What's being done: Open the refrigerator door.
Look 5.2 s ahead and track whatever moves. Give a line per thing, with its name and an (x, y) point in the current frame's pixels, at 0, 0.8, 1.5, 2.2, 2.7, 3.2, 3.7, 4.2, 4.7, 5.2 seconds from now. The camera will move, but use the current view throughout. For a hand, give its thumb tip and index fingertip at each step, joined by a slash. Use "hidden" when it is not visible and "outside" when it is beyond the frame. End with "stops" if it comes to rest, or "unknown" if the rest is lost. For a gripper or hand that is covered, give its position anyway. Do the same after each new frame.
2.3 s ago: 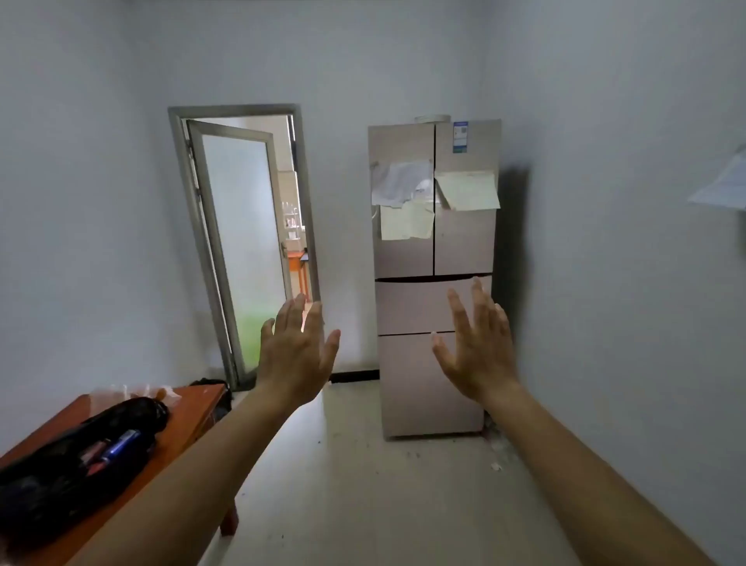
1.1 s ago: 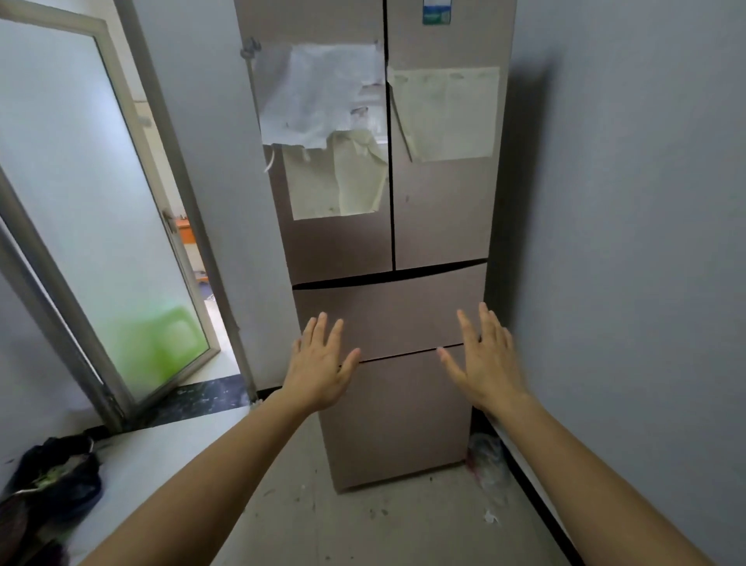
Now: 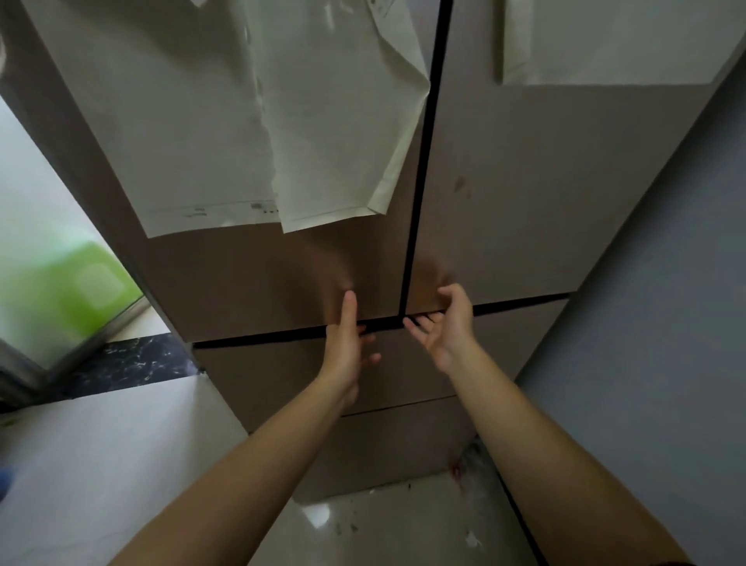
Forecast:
right upper refrigerator door: (548, 140) (590, 160) outside outside outside (713, 197) stops
left upper refrigerator door with papers: (251, 163) (251, 163) (251, 163) (251, 163) (251, 163) (251, 163) (239, 102) stops
left hand: (349, 293)/(356, 307) (373, 283)/(389, 305) outside/(677, 255) outside (714, 265)/(687, 251) (344, 300)/(319, 257) (298, 309)/(262, 250) (323, 334)/(308, 272) (293, 319)/(255, 244) (293, 313)/(271, 237)
right hand: (432, 290)/(421, 290) (475, 331)/(457, 318) outside/(696, 387) outside outside (455, 277)/(447, 262) (396, 221)/(386, 245) (380, 281)/(370, 254) (393, 205)/(438, 177) (373, 160)/(382, 164)

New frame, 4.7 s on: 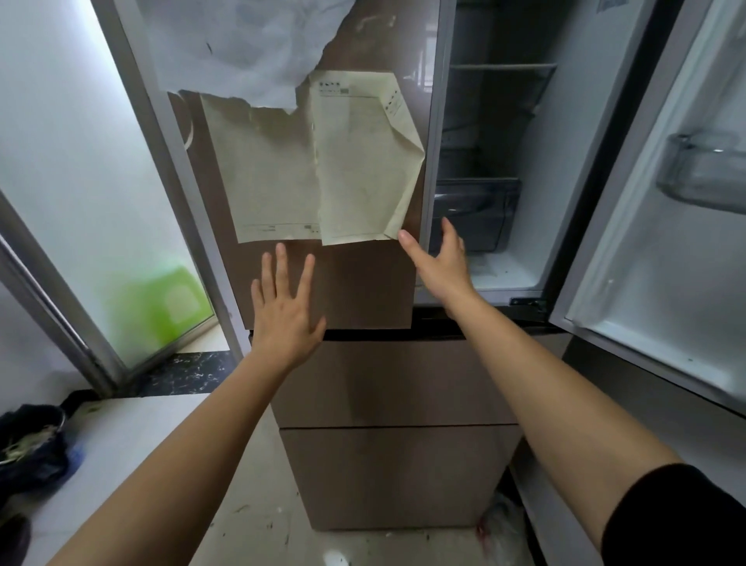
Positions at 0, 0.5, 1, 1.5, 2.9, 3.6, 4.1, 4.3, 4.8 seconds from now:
left upper refrigerator door with papers: (303, 158) (305, 162) (308, 162) (311, 160) (134, 189) (80, 166) (58, 151) (29, 168) (34, 267)
left hand: (325, 315)/(304, 255) (326, 314)/(316, 253) (327, 323)/(315, 252) (321, 328)/(310, 255) (133, 396)/(147, 380) (3, 348)/(5, 325) outside/(17, 326) outside outside
right hand: (403, 233)/(443, 217) (390, 201)/(401, 206) (389, 209)/(408, 206) (363, 221)/(412, 214) (214, 348)/(241, 343) (151, 342)/(205, 310) (140, 369)/(181, 317) (119, 380)/(155, 323) outside

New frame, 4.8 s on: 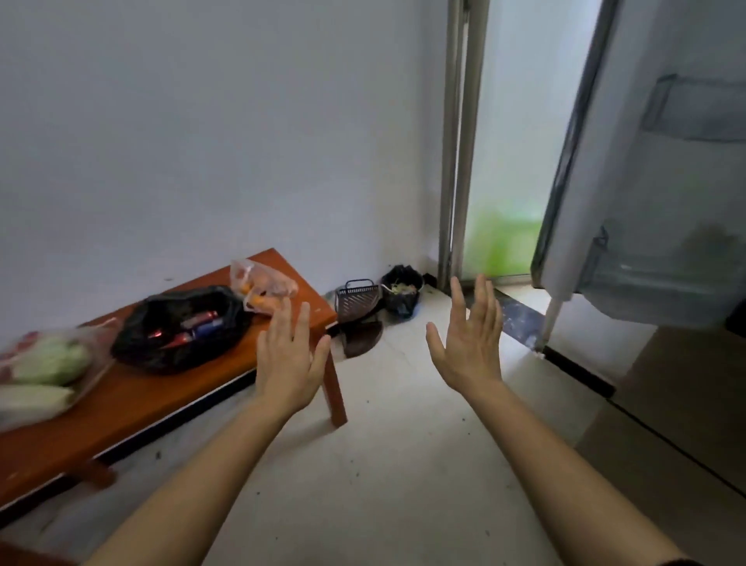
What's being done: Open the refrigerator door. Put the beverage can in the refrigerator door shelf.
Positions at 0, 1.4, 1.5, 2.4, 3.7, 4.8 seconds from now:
red cola can: hidden hidden hidden (180, 340) (164, 279) (641, 338)
blue Pepsi can: (207, 329) hidden hidden (192, 317) (195, 279) outside
left hand: (325, 333)/(304, 300) (235, 266)/(232, 256) (238, 266)/(238, 257) (179, 341)/(184, 329) (156, 265)/(155, 274) (636, 366)/(658, 354)
right hand: (431, 328)/(457, 283) (284, 261)/(286, 258) (278, 261)/(280, 258) (209, 331)/(212, 320) (204, 293)/(222, 295) outside

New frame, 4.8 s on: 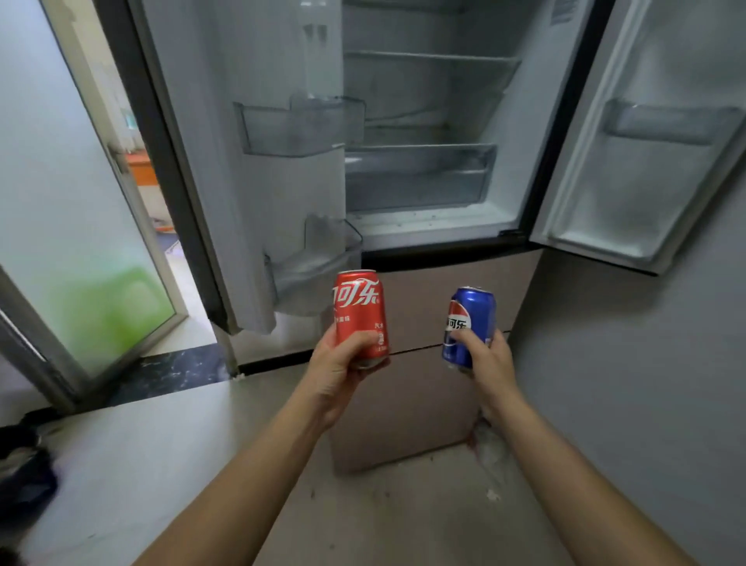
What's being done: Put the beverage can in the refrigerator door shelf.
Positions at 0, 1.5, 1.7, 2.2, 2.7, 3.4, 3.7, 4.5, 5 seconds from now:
red cola can: (360, 317) (296, 251) (294, 257) (305, 259) (314, 263) stops
blue Pepsi can: (469, 328) (326, 238) (326, 242) (343, 239) stops
left hand: (383, 340)/(373, 319) (323, 254)/(279, 221) (321, 257)/(278, 228) (314, 248)/(287, 231) (169, 412)/(104, 411) unknown
right hand: (447, 334)/(459, 325) (324, 245)/(321, 211) (326, 250)/(326, 217) (344, 223)/(337, 199) (257, 305)/(248, 292) outside unknown

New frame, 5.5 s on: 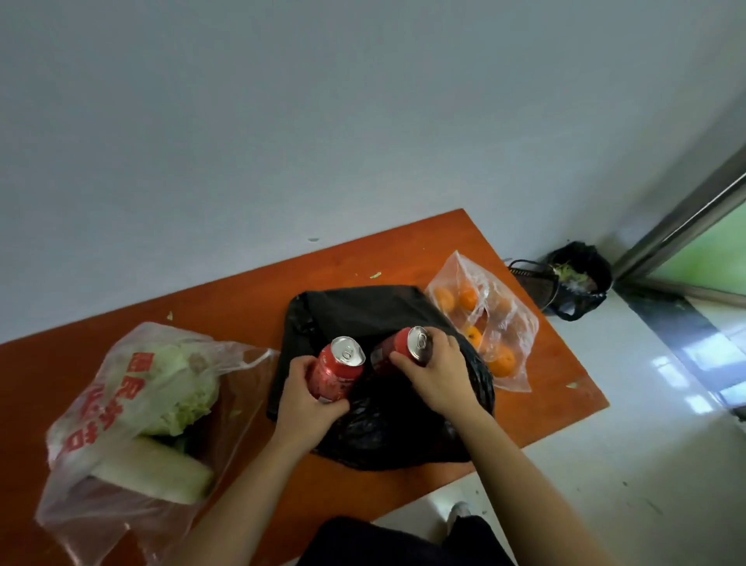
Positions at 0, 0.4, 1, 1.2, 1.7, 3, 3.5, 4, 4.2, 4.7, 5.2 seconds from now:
red cola can: (336, 369) (449, 334) hidden hidden hidden hidden hidden hidden hidden hidden hidden
red cola can: (401, 349) (547, 404) hidden hidden hidden hidden hidden hidden hidden hidden hidden
left hand: (350, 407)/(323, 366) (479, 373)/(451, 317) unknown
right hand: (394, 354)/(420, 330) (533, 412)/(590, 391) unknown

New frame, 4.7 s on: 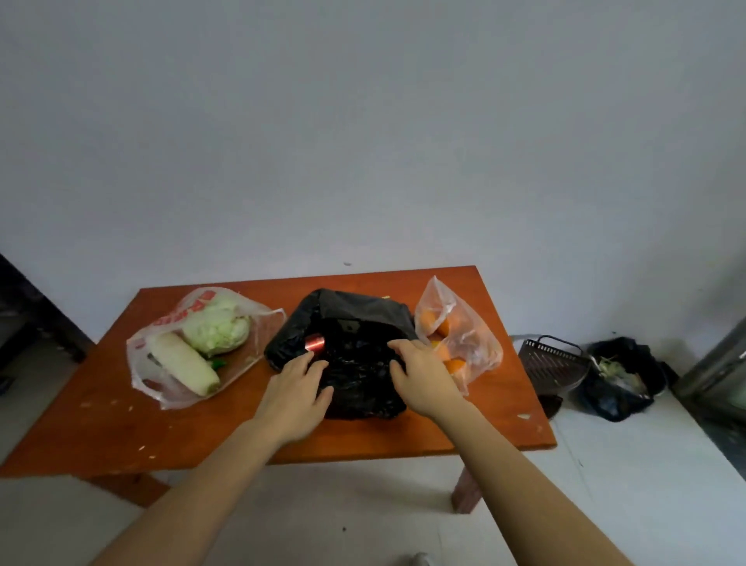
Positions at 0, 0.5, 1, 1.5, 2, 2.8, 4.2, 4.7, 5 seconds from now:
red cola can: (314, 343) (314, 343) (314, 343) (314, 343) (328, 356) (358, 349) (415, 325) hidden hidden
black plastic bag: (347, 352) (347, 352) (353, 345) (367, 353) (359, 332) (382, 353) (382, 353) (382, 353) hidden
left hand: (333, 381)/(325, 354) (329, 352)/(321, 331) (314, 344)/(315, 327) (291, 351)/(311, 328) (281, 287)/(283, 276) (333, 317)/(342, 293) (385, 287)/(395, 299) unknown
right hand: (393, 359)/(389, 340) (373, 315)/(374, 291) (370, 317)/(374, 306) (335, 355)/(344, 339) (342, 361)/(347, 354) (371, 339)/(382, 325) (448, 324)/(445, 339) unknown

